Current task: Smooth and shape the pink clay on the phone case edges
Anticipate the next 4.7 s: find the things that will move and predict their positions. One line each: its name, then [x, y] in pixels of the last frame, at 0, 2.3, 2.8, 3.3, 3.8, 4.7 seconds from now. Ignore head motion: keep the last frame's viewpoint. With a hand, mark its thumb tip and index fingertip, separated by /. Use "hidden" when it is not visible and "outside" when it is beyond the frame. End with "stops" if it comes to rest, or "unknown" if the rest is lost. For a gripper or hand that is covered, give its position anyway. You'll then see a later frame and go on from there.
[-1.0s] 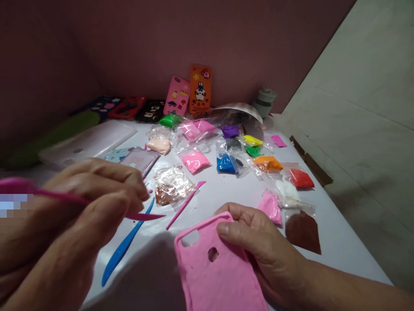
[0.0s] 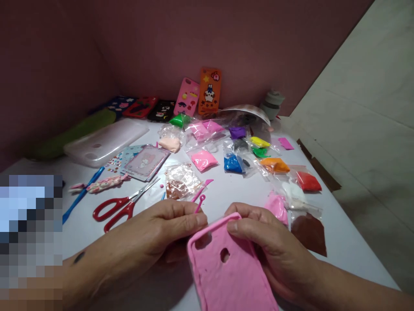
pink clay-covered phone case: [230, 273] [230, 271] [226, 269] [221, 270] [223, 267] [223, 259]
pink sculpting tool with ball tip: [194, 217] hidden [189, 202] [186, 200] [186, 199] [187, 197]
right hand: [227, 230]/[234, 233] [227, 225]/[237, 229] [226, 236]/[206, 225] [230, 241]/[214, 236] [231, 230]/[194, 225] [231, 229]/[196, 229]

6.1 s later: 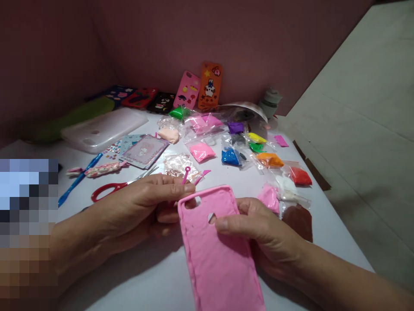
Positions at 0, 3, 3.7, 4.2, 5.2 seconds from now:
pink clay-covered phone case: [219, 251] [224, 197] [228, 195] [228, 195] [224, 195]
right hand: [215, 229]/[208, 228] [229, 196]/[224, 171] [229, 192]/[228, 165] [230, 192]/[227, 168] [230, 193]/[226, 173]

